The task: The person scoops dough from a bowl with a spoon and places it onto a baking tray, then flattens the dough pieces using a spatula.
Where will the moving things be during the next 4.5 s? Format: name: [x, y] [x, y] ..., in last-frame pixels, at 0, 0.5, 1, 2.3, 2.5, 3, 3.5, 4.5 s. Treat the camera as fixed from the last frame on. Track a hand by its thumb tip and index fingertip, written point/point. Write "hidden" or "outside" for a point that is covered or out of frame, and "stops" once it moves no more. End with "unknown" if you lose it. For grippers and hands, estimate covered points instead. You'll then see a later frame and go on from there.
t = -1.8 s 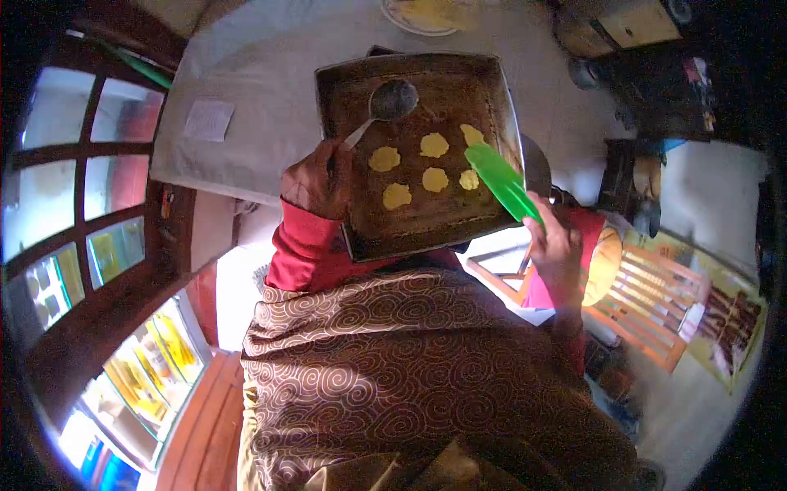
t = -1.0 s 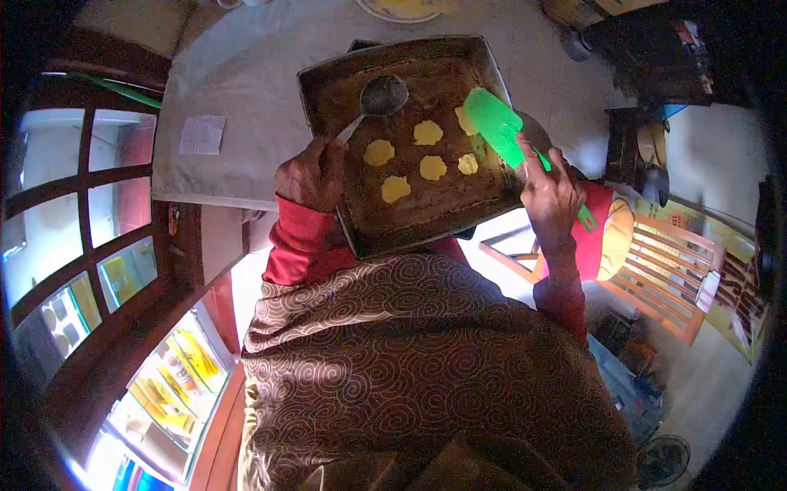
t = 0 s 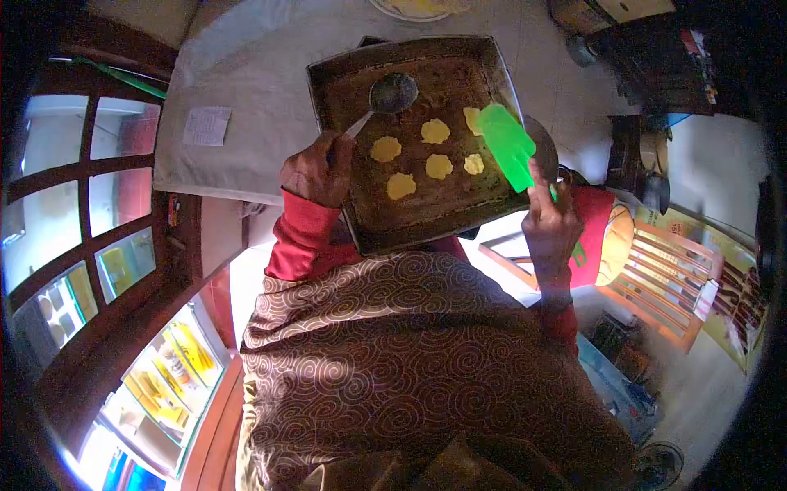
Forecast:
green plastic spatula: [516, 157] [508, 165] [505, 160] [504, 153] [516, 164] [505, 159] [500, 157] [506, 164]
right hand: [542, 199]/[537, 159] [529, 199]/[524, 169] [526, 198]/[519, 166] [527, 189]/[521, 158] [539, 194]/[535, 167] [526, 188]/[521, 164] stops

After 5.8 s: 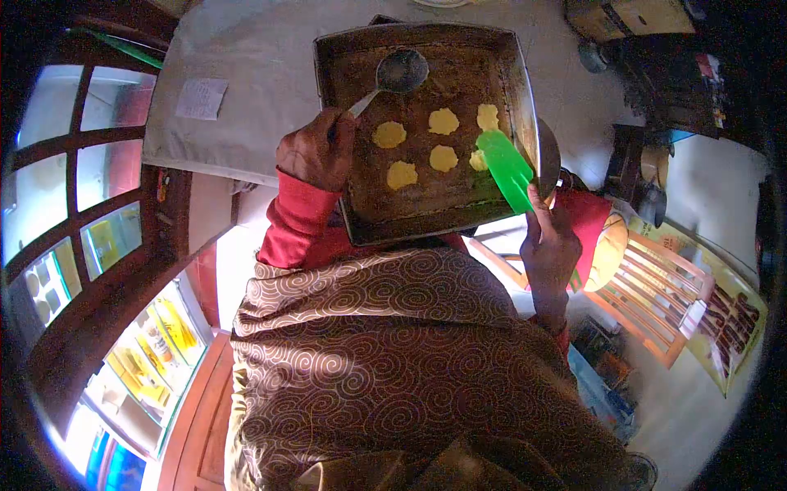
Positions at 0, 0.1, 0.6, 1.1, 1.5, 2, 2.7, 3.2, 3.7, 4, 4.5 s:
right hand: [519, 238]/[535, 188] [515, 230]/[535, 181] [528, 205]/[527, 176] [537, 220]/[535, 190] [535, 224]/[541, 195] [529, 217]/[531, 188] [538, 223]/[545, 196] [541, 221]/[542, 193] [535, 214]/[539, 189] stops

